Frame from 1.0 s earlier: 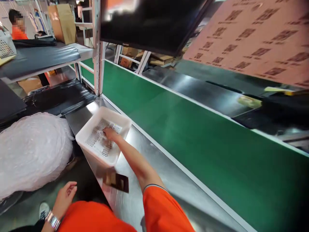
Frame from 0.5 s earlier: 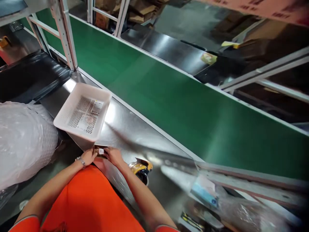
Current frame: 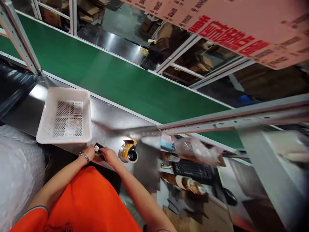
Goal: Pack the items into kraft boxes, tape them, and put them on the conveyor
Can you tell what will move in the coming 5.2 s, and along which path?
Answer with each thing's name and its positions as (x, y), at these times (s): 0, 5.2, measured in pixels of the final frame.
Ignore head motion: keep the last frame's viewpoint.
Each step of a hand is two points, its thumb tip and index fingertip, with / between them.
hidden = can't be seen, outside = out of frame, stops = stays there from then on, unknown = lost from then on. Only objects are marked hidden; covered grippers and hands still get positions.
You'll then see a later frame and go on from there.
yellow tape dispenser: (129, 151) (119, 162)
right hand: (103, 153)/(99, 152) (120, 170)/(116, 159)

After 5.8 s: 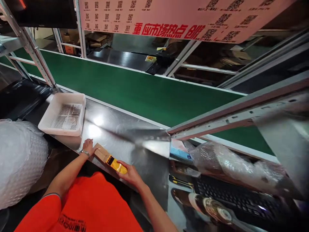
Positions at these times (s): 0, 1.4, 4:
small kraft box: (102, 154) (94, 157) (95, 145)
yellow tape dispenser: (116, 166) (94, 150) (123, 141)
left hand: (98, 150)/(95, 144) (88, 158)/(92, 143) (92, 129)/(97, 126)
right hand: (119, 173)/(116, 163) (96, 154)/(94, 147) (107, 151)/(105, 147)

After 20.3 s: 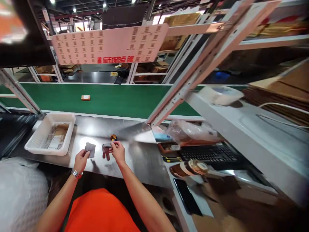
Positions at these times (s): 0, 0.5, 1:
right hand: (110, 141)/(112, 144) (87, 155)/(85, 152) unknown

